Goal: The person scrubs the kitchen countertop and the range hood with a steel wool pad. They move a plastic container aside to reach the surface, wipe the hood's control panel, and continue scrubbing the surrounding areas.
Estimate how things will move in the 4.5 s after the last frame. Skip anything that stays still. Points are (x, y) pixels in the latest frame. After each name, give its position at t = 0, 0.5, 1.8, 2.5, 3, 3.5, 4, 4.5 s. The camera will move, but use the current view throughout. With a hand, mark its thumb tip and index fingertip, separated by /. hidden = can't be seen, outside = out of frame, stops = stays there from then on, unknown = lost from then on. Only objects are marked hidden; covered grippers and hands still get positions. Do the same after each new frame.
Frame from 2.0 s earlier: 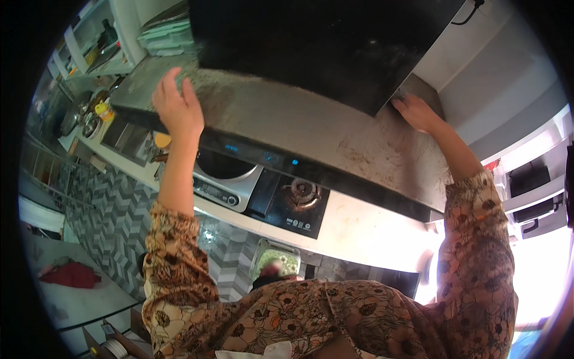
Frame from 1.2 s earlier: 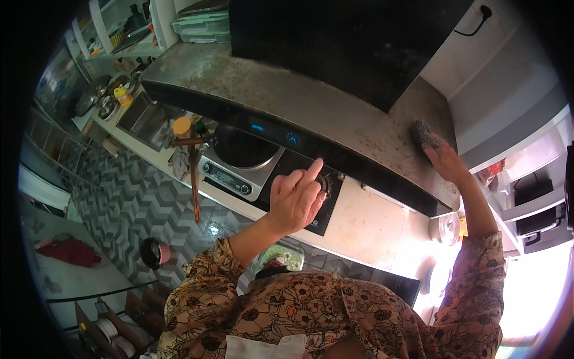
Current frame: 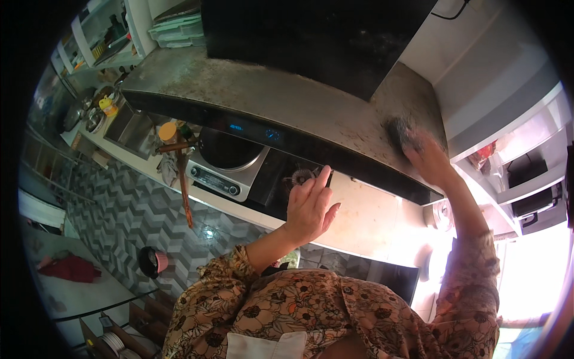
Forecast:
steel wool pad: (402, 133) (433, 130) (400, 138) (406, 137) (410, 137) (355, 141) (372, 140) (400, 79)
left hand: (335, 205)/(331, 189) (331, 219)/(325, 208) (333, 194)/(323, 179) (334, 188)/(325, 171) (332, 210)/(322, 196) (312, 202)/(299, 191) (365, 161)/(362, 148) (397, 176)/(387, 156)
right hand: (407, 149)/(407, 131) (428, 142)/(429, 132) (400, 155)/(405, 138) unknown

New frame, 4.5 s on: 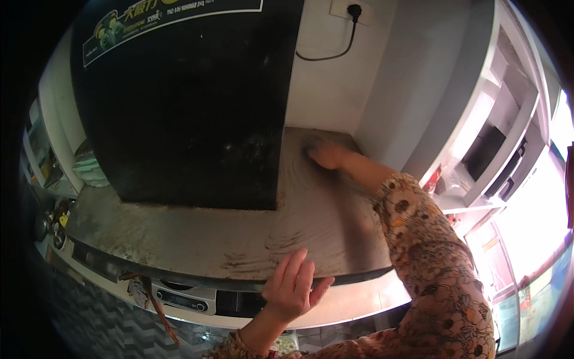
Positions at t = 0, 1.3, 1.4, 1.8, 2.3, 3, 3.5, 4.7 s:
steel wool pad: (311, 146) (284, 147) (282, 147) (278, 169) (288, 209) (242, 154) (227, 196) (171, 199)
left hand: (328, 276)/(308, 263) (328, 276)/(305, 268) (323, 276)/(300, 269) (318, 275)/(298, 266) (322, 273)/(303, 265) (305, 279)/(294, 279) (265, 305)/(250, 305) (149, 348)/(142, 347)
right hand: (309, 152)/(317, 151) (284, 139)/(285, 139) (282, 152)/(281, 147) (289, 179)/(286, 165) (301, 226)/(285, 205) (264, 169)/(252, 159) (236, 195)/(233, 195) (180, 197)/(173, 198)

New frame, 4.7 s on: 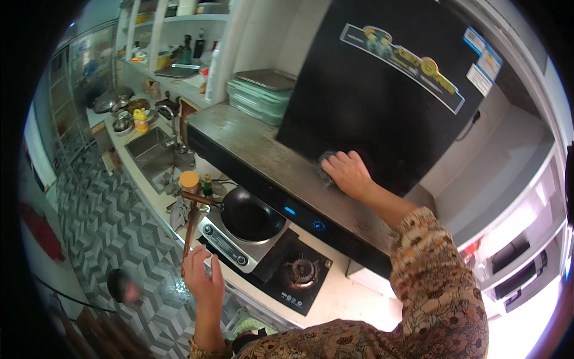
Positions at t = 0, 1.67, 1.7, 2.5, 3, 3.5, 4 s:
steel wool pad: (327, 165) (370, 313) (365, 316) (339, 324) stops
two-handled metal pot of water: hidden (421, 349) (421, 349) (421, 349) (419, 349) (411, 349) (398, 343)
left hand: (212, 258)/(208, 254) (359, 315)/(358, 311) (362, 316)/(361, 313) (334, 324)/(341, 319) (329, 325)/(338, 321) (329, 326)/(338, 320) (334, 325)/(341, 320)
right hand: (335, 168)/(331, 165) (367, 315)/(377, 308) (363, 319)/(373, 312) (385, 353)/(395, 354) (400, 352)/(407, 354) (398, 349)/(398, 349) (383, 343)/(382, 343)

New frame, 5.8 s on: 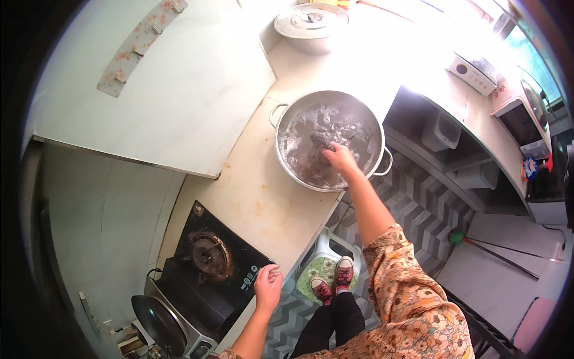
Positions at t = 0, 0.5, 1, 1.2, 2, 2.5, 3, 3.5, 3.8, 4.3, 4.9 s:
steel wool pad: (323, 144) (343, 141) outside hidden hidden hidden hidden hidden hidden hidden hidden
left hand: (279, 275)/(277, 267) (278, 295)/(274, 285) (252, 344)/(246, 334) outside/(216, 358) unknown
right hand: (322, 151)/(324, 144) (339, 145)/(340, 146) outside unknown

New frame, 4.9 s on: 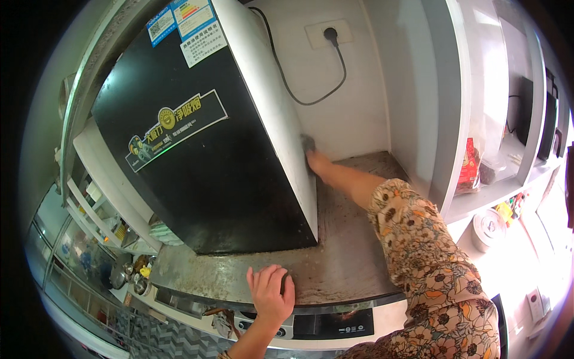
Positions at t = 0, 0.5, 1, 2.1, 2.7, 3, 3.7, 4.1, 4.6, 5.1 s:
steel wool pad: (308, 148) (307, 159) (295, 127) (286, 74) (293, 96) (287, 99) (107, 111) (107, 110) (179, 222) (210, 240)
left hand: (287, 278)/(284, 272) (290, 284)/(285, 276) (293, 284)/(289, 277) (298, 279)/(293, 272) (297, 281)/(291, 274) (299, 276)/(293, 270) (282, 277)/(275, 273) (235, 271)/(226, 268) (222, 272)/(213, 269) (215, 294)/(204, 291)
right hand: (306, 150)/(311, 147) (310, 166)/(309, 157) (297, 132)/(296, 120) (288, 81)/(286, 77) (291, 102)/(291, 98) (278, 110)/(282, 95) (113, 109)/(100, 94) (112, 102)/(101, 93) (185, 224)/(170, 222) (225, 241)/(205, 238)

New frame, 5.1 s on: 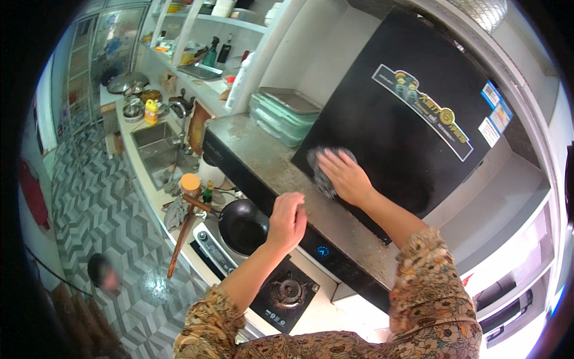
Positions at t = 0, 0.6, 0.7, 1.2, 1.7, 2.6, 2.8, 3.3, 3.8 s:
steel wool pad: (325, 167) (275, 167) (294, 176) (284, 170) (352, 238) (223, 142) (236, 158) (229, 127) (263, 169)
left hand: (298, 210)/(301, 199) (251, 248)/(248, 241) (255, 240)/(252, 233) (268, 234)/(266, 227) (248, 244)/(247, 238) (195, 275)/(193, 270) (184, 277)/(182, 272) (185, 278)/(184, 275) (169, 280)/(167, 276)
right hand: (335, 181)/(323, 162) (280, 180)/(278, 162) (301, 195)/(301, 177) (279, 173)/(285, 163) (353, 246)/(354, 232) (229, 143)/(232, 135) (240, 159)/(243, 151) (230, 132)/(235, 126) (268, 173)/(272, 164)

